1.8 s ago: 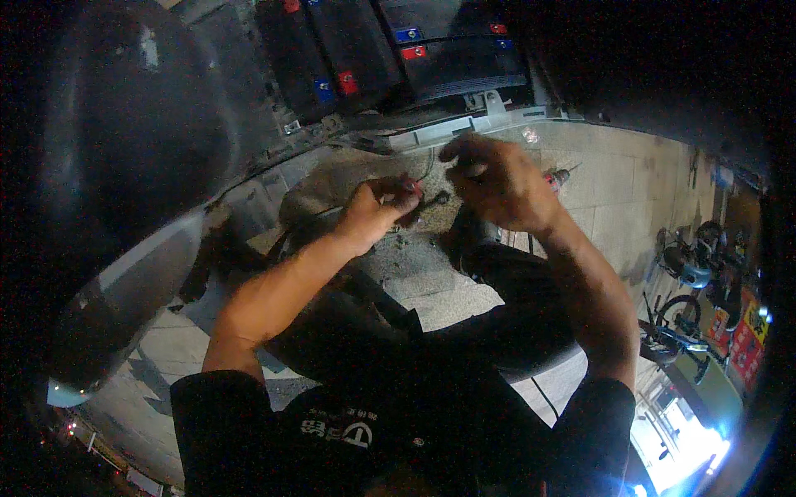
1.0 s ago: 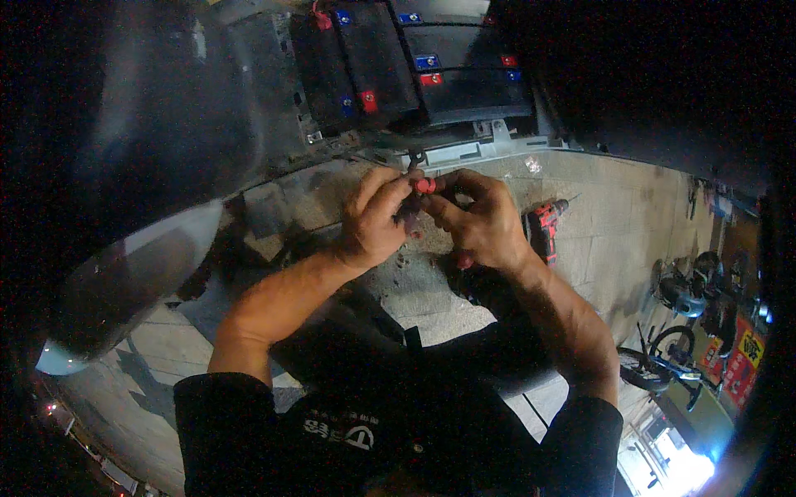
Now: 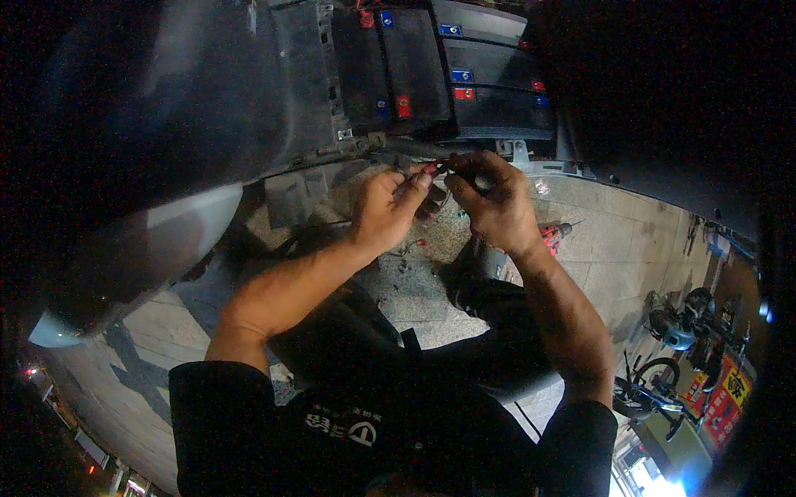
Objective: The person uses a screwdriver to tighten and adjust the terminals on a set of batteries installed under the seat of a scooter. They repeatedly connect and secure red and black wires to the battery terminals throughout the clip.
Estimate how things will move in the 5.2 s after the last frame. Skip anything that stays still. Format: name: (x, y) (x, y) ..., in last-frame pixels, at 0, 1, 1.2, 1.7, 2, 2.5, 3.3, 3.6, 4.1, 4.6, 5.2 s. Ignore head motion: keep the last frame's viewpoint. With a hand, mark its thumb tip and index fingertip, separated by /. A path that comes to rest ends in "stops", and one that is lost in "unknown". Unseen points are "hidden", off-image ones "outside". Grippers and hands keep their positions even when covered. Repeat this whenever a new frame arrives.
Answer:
red-handled screwdriver: (479, 184) (465, 185) (471, 196) (481, 221) (511, 178) (488, 88) (481, 83) (472, 94) (469, 88) (467, 76) (457, 68)
battery cable with red terminal cap: (430, 170) (418, 174) (410, 174) (430, 165) (421, 118) (410, 101) stops
left hand: (426, 180)/(431, 174) (423, 192)/(426, 184) (420, 186)/(429, 175) (429, 176)/(433, 167) (412, 131)/(416, 127) (411, 112)/(417, 121) (413, 117)/(419, 122) (413, 118)/(420, 120) (417, 113)/(422, 119) (421, 110)/(430, 118) (413, 113)/(415, 126)
right hand: (450, 184)/(451, 169) (450, 183)/(445, 167) (446, 187)/(438, 165) (449, 165)/(446, 152) (469, 105)/(467, 68) (579, 37)/(571, 11) (558, 25)/(550, 9) (527, 53)/(517, 43) (545, 48)/(534, 36) (541, 13)/(530, 2) outside

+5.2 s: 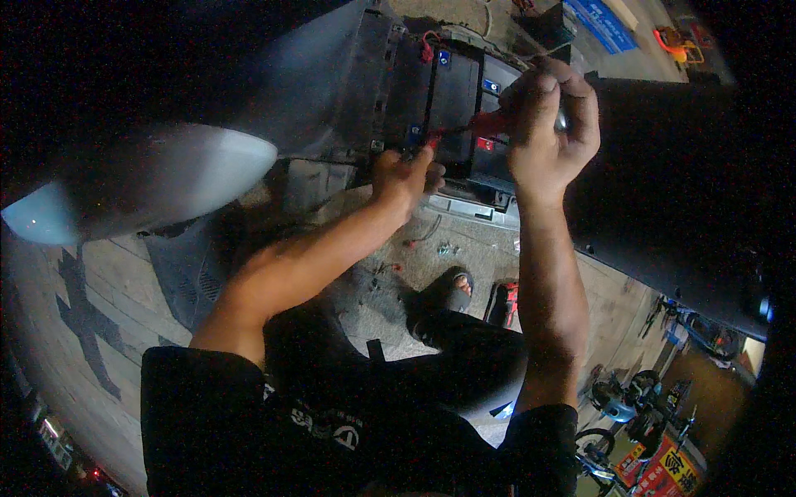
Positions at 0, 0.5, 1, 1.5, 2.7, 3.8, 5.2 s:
red-handled screwdriver: (490, 123) (477, 117) (479, 115) (479, 108) (479, 119) (471, 115) (481, 123)
battery cable with red terminal cap: (432, 142) (431, 142) (429, 139) (429, 139) (414, 133) (417, 135) (425, 134)
left hand: (429, 147)/(428, 159) (427, 146)/(425, 157) (432, 142)/(425, 153) (420, 137)/(430, 151) (405, 138)/(394, 133) (414, 143)/(413, 127) (425, 139)/(421, 133)
right hand: (536, 74)/(539, 65) (502, 117)/(513, 70) (510, 100)/(521, 70) (505, 96)/(510, 70) (481, 107)/(490, 63) (481, 102)/(495, 64) (486, 100)/(499, 66)

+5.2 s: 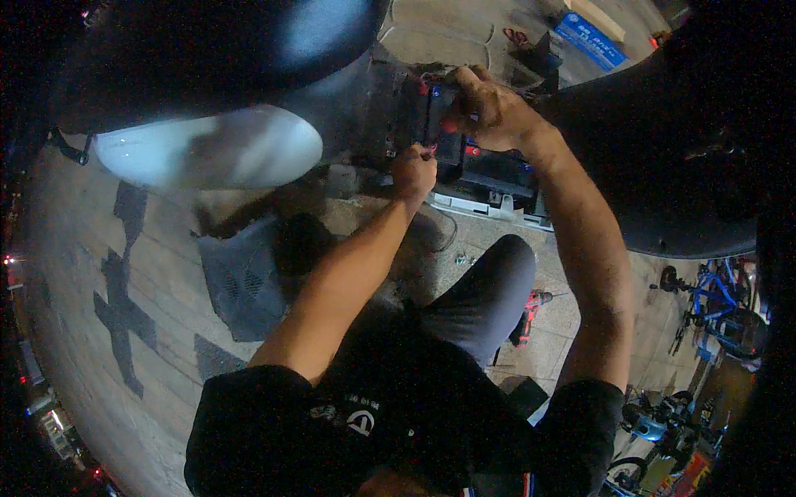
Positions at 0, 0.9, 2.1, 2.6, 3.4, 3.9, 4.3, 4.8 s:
red-handled screwdriver: (450, 123) (444, 124) (448, 116) (427, 114) (447, 116) (445, 119) (443, 120) (443, 255)
right hand: (450, 106)/(457, 82) (453, 123)/(456, 88) (462, 111)/(469, 84) (440, 72)/(428, 82) (458, 72)/(450, 92) (458, 73)/(449, 91) (454, 67)/(451, 87) (447, 260)/(441, 249)

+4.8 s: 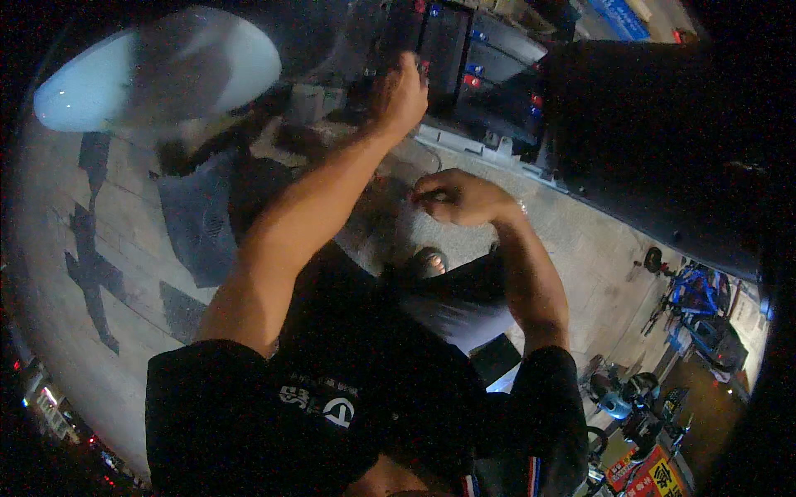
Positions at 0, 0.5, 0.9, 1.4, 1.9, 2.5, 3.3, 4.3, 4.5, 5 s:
red-handled screwdriver: (425, 198) (453, 207) (451, 204) (471, 122) hidden hidden hidden hidden hidden (443, 42)
battery cable with red terminal cap: (423, 70) (418, 73) (417, 74) (422, 78) hidden hidden (434, 82) (421, 74) (419, 77) (432, 75)
left hand: (422, 80)/(408, 62) (413, 84)/(394, 67) (415, 90)/(406, 88) (417, 93)/(409, 81) (420, 92)/(415, 78) (423, 89)/(417, 78) (428, 81)/(425, 81) (403, 70)/(402, 58) stops
right hand: (430, 203)/(423, 190) (450, 206)/(459, 209) (450, 206)/(457, 214) (440, 110)/(440, 103) (421, 74)/(424, 69) (423, 73)/(429, 72) (424, 68)/(426, 63) (408, 65)/(415, 64) (402, 64)/(410, 64) (432, 44)/(429, 38)

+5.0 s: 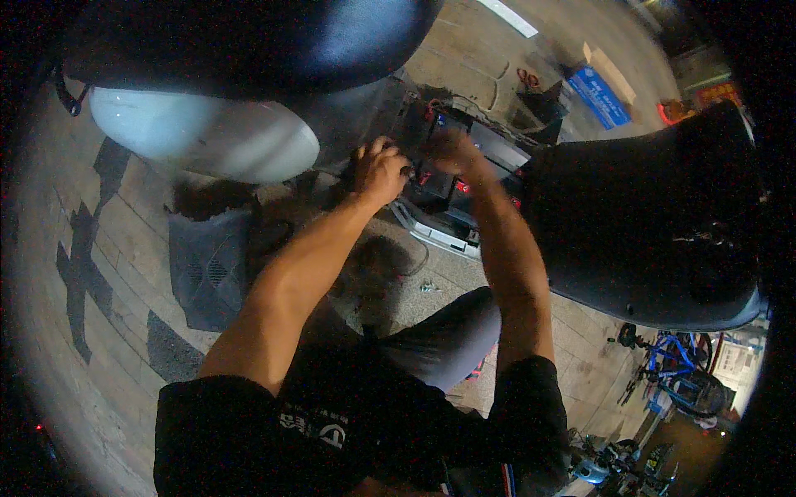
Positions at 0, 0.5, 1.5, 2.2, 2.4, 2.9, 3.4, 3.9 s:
right hand: (426, 151)/(424, 144) (476, 110)/(471, 103) (438, 152)/(446, 123) (440, 141)/(445, 117) (450, 141)/(450, 115) (431, 144)/(443, 112) (445, 130)/(446, 113) (437, 137)/(445, 97)

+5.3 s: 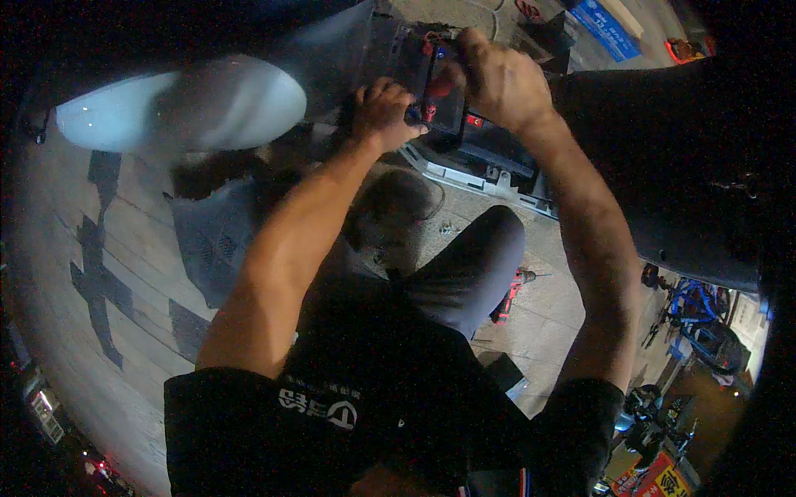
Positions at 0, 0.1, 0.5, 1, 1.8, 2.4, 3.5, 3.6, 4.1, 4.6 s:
right hand: (455, 73)/(457, 43) (453, 74)/(460, 46) (446, 79)/(444, 48) (453, 90)/(457, 64) (460, 77)/(454, 42) (474, 41)/(458, 41) (465, 44)/(459, 61) (445, 48)/(444, 64) (464, 52)/(456, 69) (472, 45)/(459, 66)

